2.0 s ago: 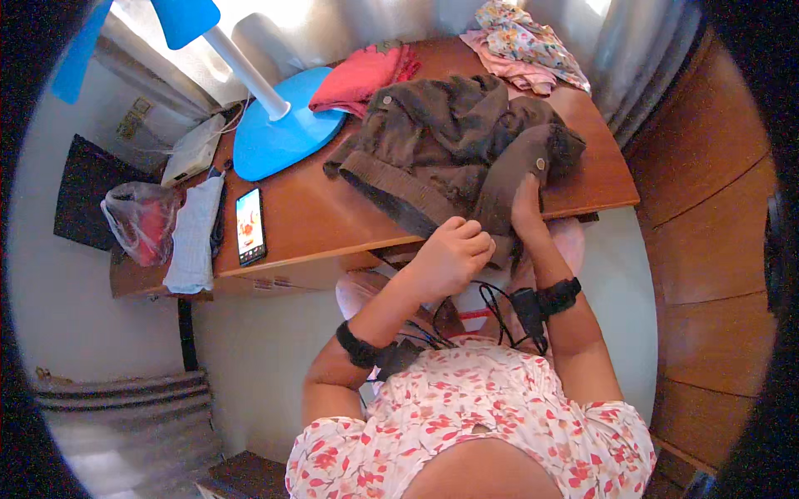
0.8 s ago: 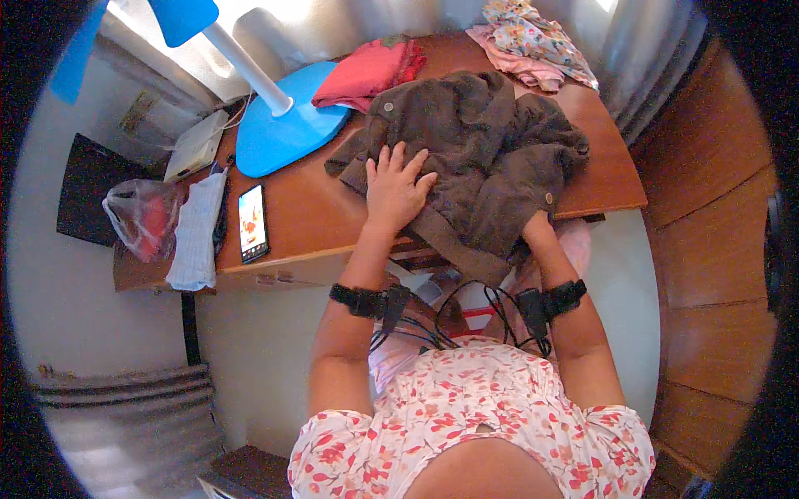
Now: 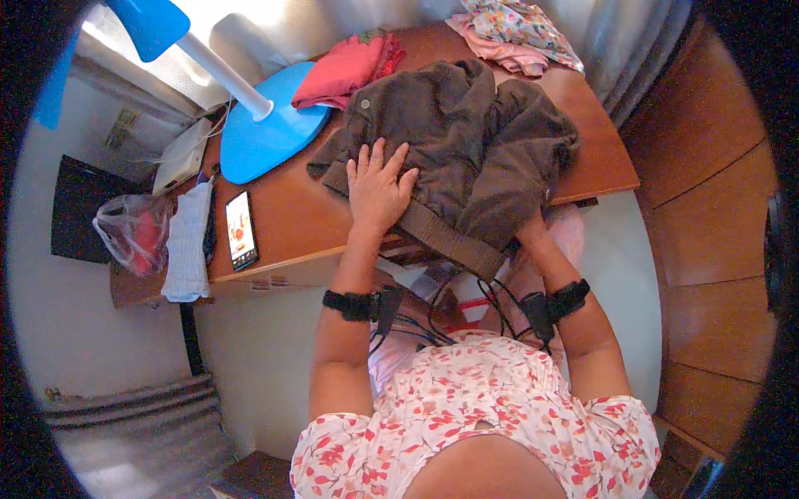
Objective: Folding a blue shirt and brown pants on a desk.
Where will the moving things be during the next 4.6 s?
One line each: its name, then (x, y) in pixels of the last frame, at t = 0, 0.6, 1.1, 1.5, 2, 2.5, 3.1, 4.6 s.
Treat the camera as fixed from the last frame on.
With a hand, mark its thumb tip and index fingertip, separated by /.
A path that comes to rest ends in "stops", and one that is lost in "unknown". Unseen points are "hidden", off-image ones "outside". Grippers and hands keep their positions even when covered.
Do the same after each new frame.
brown pants: (449, 155) (441, 156) (446, 157) (445, 158) (436, 160) (438, 159) (434, 158) (440, 161)
left hand: (413, 171)/(403, 145) (409, 175)/(397, 147) (405, 176)/(396, 150) (397, 179)/(389, 151) (384, 182)/(371, 156) (427, 209)/(401, 174) (412, 232)/(386, 206) (348, 203)/(339, 183)
right hand: (495, 201)/(493, 180) (483, 221)/(469, 197) (532, 260)/(525, 254) (472, 216)/(486, 163) (505, 173)/(531, 146) (446, 168)/(455, 131) (462, 149)/(488, 113) (496, 145)/(496, 129)

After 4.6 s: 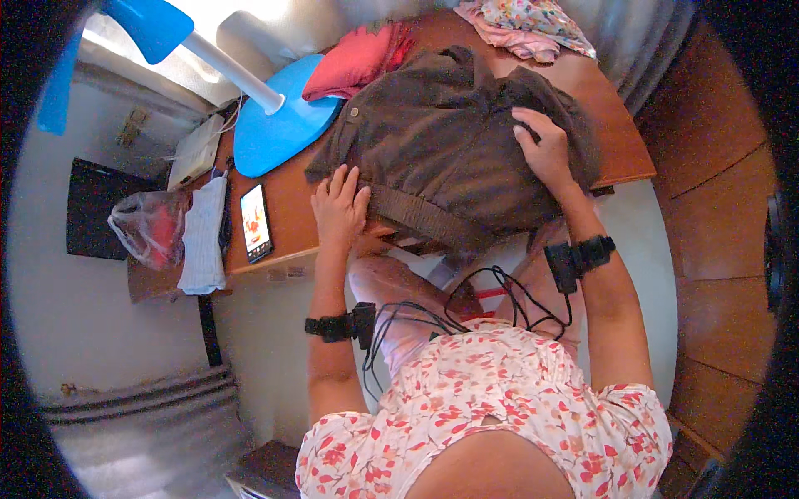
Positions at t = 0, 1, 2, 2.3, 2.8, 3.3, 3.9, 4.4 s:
brown pants: (456, 147) (450, 145) (440, 142) (448, 140) (459, 143) (447, 146) (460, 156) (460, 157)
left hand: (364, 190)/(354, 171) (325, 195)/(339, 174) (289, 160)/(299, 167) (329, 137)/(339, 142) (353, 146)/(344, 137) (333, 140)/(332, 131) (341, 143)/(337, 152) (358, 147)/(344, 154)
right hand: (511, 130)/(512, 114) (472, 249)/(462, 244) (559, 119)/(565, 113) (527, 113)/(529, 102) (538, 134)/(534, 116) (546, 97)/(547, 89) (545, 108)/(556, 113) (544, 110)/(549, 114)

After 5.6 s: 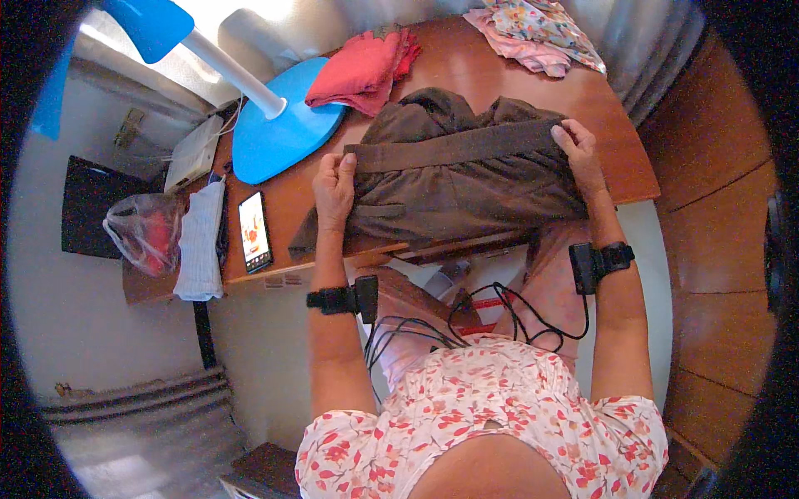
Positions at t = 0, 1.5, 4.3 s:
brown pants: (459, 170) (445, 166) (281, 167)
left hand: (350, 155)/(346, 164) (374, 162)/(368, 137) unknown
right hand: (552, 130)/(552, 128) (516, 138)/(500, 127) (505, 201)/(501, 178)

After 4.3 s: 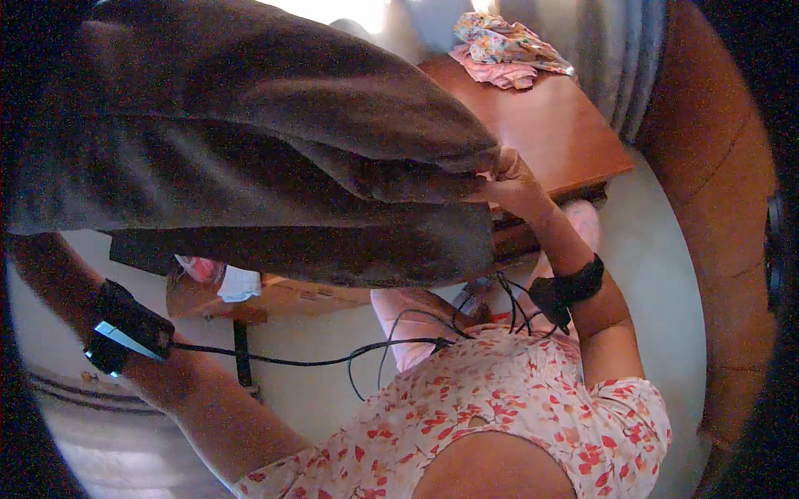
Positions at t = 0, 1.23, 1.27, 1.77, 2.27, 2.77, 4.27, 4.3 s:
brown pants: (262, 150) (454, 170) (458, 168) (464, 179) (467, 183) (485, 167) (461, 204) (463, 204)
right hand: (461, 189)/(448, 167) (538, 125)/(537, 99) (540, 136)/(541, 109) (576, 181)/(586, 167) (500, 193)/(503, 166) (520, 167)/(531, 136) (425, 196)/(426, 157) (426, 194)/(430, 156)

